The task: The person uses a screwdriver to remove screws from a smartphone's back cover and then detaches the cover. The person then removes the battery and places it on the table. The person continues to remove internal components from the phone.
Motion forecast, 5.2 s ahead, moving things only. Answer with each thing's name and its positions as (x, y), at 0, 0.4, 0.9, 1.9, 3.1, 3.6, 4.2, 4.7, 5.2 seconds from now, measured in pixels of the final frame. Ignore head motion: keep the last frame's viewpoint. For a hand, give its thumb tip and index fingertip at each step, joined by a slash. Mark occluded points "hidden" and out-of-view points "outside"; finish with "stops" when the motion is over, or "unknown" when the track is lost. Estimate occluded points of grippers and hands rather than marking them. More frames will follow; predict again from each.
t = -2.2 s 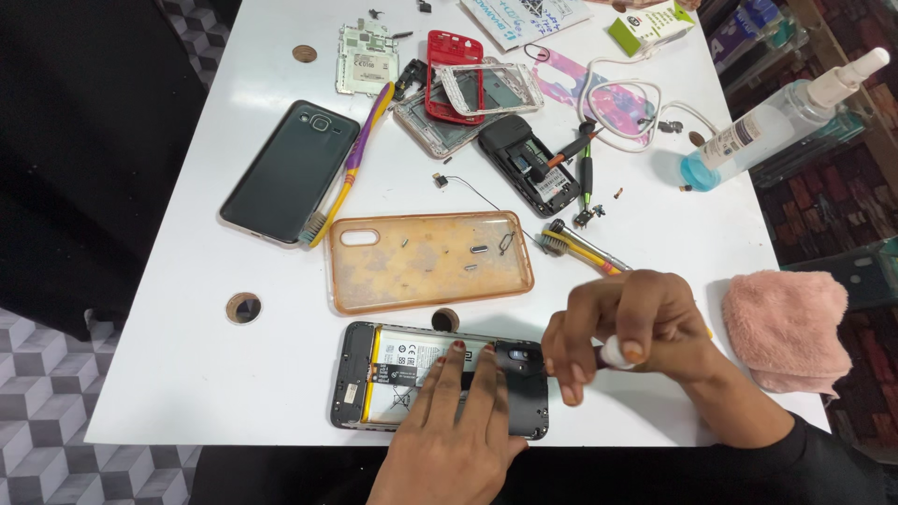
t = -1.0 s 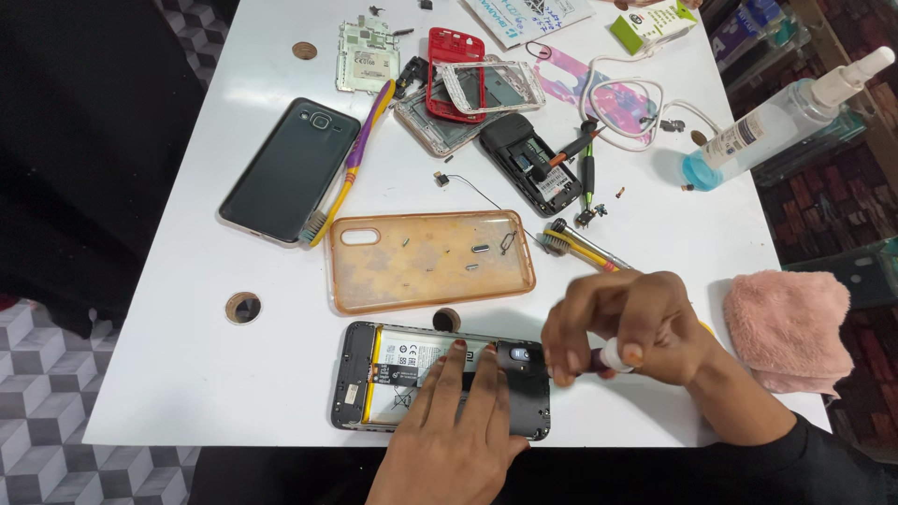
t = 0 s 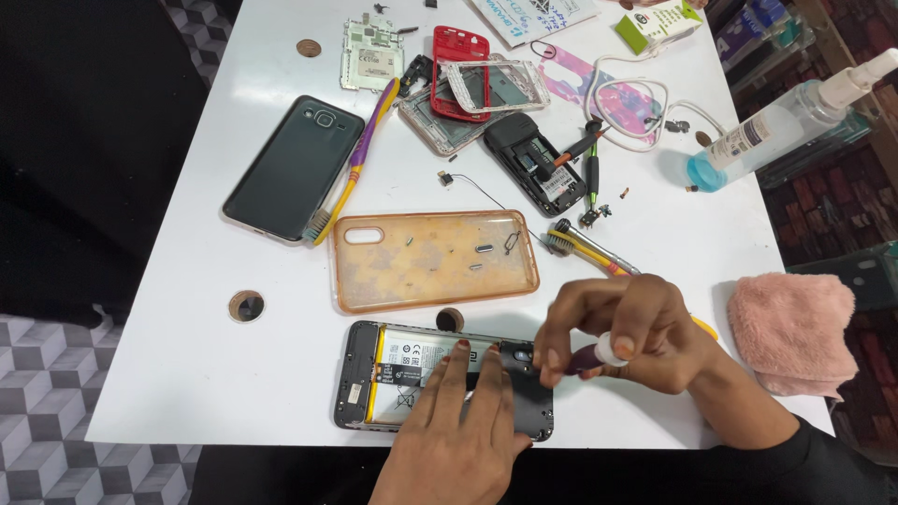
purple screwdriver with white cap: (585, 359) (581, 353) (590, 330) (603, 293) (564, 287) (561, 309) (584, 320) (545, 333) (533, 319)
left hand: (525, 448)/(492, 381) (527, 443)/(497, 383) (508, 425)/(496, 399) (492, 377)/(499, 358) (445, 339)/(432, 304) (527, 443)/(486, 332) (524, 416)/(495, 337) (529, 445)/(489, 328) (527, 444)/(491, 337)
right hand: (589, 372)/(620, 345) (580, 370)/(612, 338) (586, 355)/(624, 305) (598, 319)/(654, 244) (560, 312)/(605, 248) (552, 331)/(596, 288) (546, 340)/(545, 302) (545, 433)/(515, 320) (531, 410)/(507, 315)

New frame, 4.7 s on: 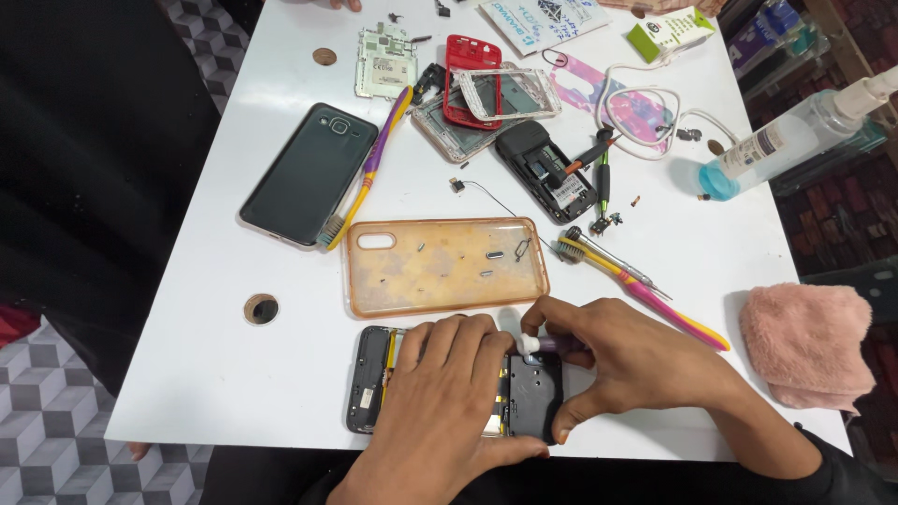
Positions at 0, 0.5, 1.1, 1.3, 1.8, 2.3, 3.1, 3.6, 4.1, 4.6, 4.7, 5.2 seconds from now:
purple screwdriver with white cap: (554, 344) (542, 329) (553, 325) (553, 324) (556, 327) (555, 334) (556, 321) (560, 319) (568, 317) (572, 315) (573, 320) (587, 334)
left hand: (538, 457)/(498, 338) (535, 455)/(500, 347) (534, 456)/(492, 334) (535, 453)/(495, 337) (537, 455)/(496, 338) (536, 452)/(503, 349) (536, 451)/(497, 335) (538, 452)/(504, 339) (540, 441)/(508, 340) (517, 391)/(520, 335) (508, 385)/(518, 335) (497, 380)/(511, 333)
right hand: (554, 444)/(523, 330) (539, 421)/(515, 325) (540, 398)/(515, 316) (535, 402)/(513, 334) (532, 406)/(518, 361) (547, 430)/(521, 329) (530, 392)/(520, 347) (534, 400)/(526, 346) (538, 394)/(531, 347) (542, 377)/(534, 351) stops

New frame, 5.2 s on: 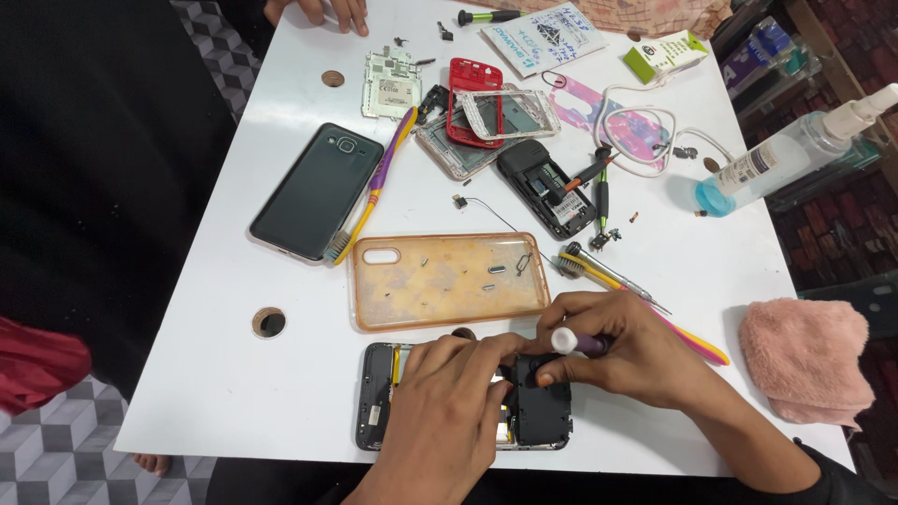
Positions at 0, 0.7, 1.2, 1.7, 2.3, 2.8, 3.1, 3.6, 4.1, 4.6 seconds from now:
purple screwdriver with white cap: (585, 344) (578, 351) (583, 347) (601, 306) (598, 306) (593, 318) (572, 323) (581, 324) (595, 291) (553, 348)
left hand: (498, 389)/(511, 342) (502, 386)/(510, 333) (504, 385)/(510, 328) (510, 389)/(510, 328) (540, 471)/(507, 308) (542, 468)/(506, 307) (543, 466)/(501, 306) (541, 464)/(503, 308) (542, 451)/(501, 309) (540, 461)/(502, 308)
right hand: (540, 387)/(531, 357) (538, 382)/(521, 349) (543, 374)/(523, 347) (595, 309)/(558, 310) (590, 319)/(561, 321) (572, 335)/(557, 323) (576, 336)/(620, 289) (585, 341)/(633, 300) (608, 308)/(602, 270) (554, 463)/(534, 349)

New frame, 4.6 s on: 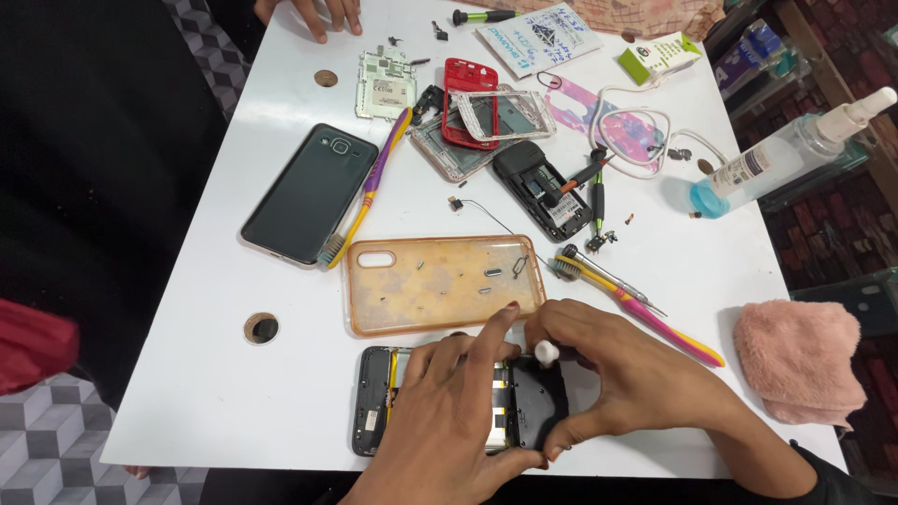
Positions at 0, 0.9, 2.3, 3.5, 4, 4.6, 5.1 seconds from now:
purple screwdriver with white cap: (550, 352) (556, 357) (569, 362) (581, 357) (582, 353) (594, 361) (597, 329)
black phone motherboard cover plate: (540, 404) (540, 400) (544, 392) (549, 358) (551, 357) (546, 344) (543, 324)
left hand: (537, 465)/(499, 312) (533, 470)/(498, 310) (545, 450)/(505, 317) (535, 452)/(502, 319) (535, 452)/(506, 324) (535, 451)/(498, 324) (531, 453)/(489, 345)
right hand: (552, 468)/(531, 353) (561, 463)/(529, 353) (560, 451)/(545, 363) (593, 394)/(565, 362) (570, 416)/(566, 361) (570, 396)/(580, 362) (566, 364)/(577, 329)

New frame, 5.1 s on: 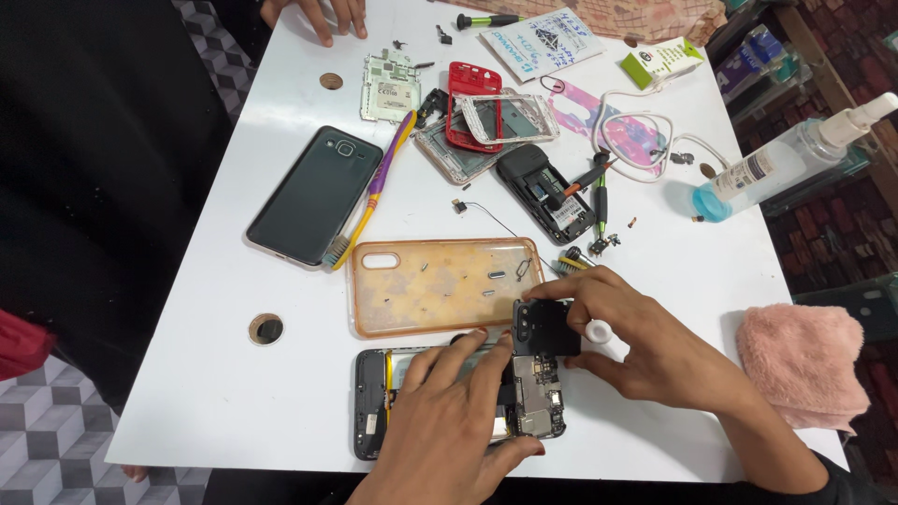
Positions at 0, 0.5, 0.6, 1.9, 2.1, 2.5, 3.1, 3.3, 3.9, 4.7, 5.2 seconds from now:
purple screwdriver with white cap: (600, 334) (602, 331) (600, 337) (589, 377) (591, 381) (594, 374) (608, 376) (606, 374) (637, 325) (577, 301) (565, 303)
black phone motherboard cover plate: (547, 328) (547, 342) (549, 354) (542, 381) (543, 382) (543, 383) (544, 384) (542, 381) stops
left hand: (534, 457)/(493, 349) (538, 450)/(488, 344) (538, 449)/(488, 343) (533, 441)/(494, 339) (527, 442)/(496, 349) (522, 441)/(494, 345) (520, 423)/(496, 352) (509, 396)/(494, 342) (540, 431)/(498, 317) (541, 437)/(490, 299) (532, 430)/(482, 300)
right hand: (570, 368)/(581, 333) (566, 394)/(580, 332) (567, 413)/(577, 338) (552, 438)/(578, 377) (552, 440)/(581, 379) (557, 440)/(579, 377) (561, 439)/(590, 380) (558, 441)/(590, 374) (698, 327)/(637, 314) (589, 300)/(572, 299) (566, 313)/(610, 265)

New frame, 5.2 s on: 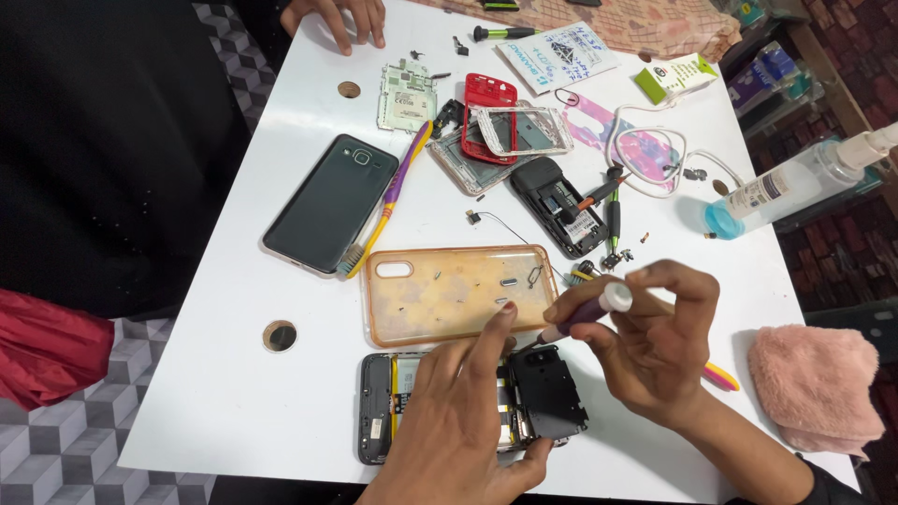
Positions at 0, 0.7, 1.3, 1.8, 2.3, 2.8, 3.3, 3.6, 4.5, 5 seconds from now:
purple screwdriver with white cap: (579, 317) (583, 326) (577, 320) (620, 291) (571, 329) (571, 353) (581, 338) (587, 338) (584, 336) (584, 349)
black phone motherboard cover plate: (549, 393) (552, 385) (542, 390) (543, 392) (541, 392) (543, 394) (559, 374) (559, 364) (550, 342) (545, 341)
left hand: (542, 444)/(496, 312) (590, 444)/(603, 420) (550, 418)/(549, 383) (548, 424)/(550, 387) (528, 406)/(528, 389) (534, 434)/(527, 338) (547, 425)/(520, 325) (548, 430)/(519, 324) (546, 435)/(518, 323) (546, 435)/(513, 319)
right hand: (581, 327)/(626, 281) (564, 342)/(630, 301) (570, 340)/(617, 304) (613, 315)/(668, 244) (537, 378)/(544, 342) (552, 460)/(527, 335) (589, 419)/(536, 332) (600, 395)/(537, 328) (570, 376)/(550, 332) (566, 374)/(544, 338)

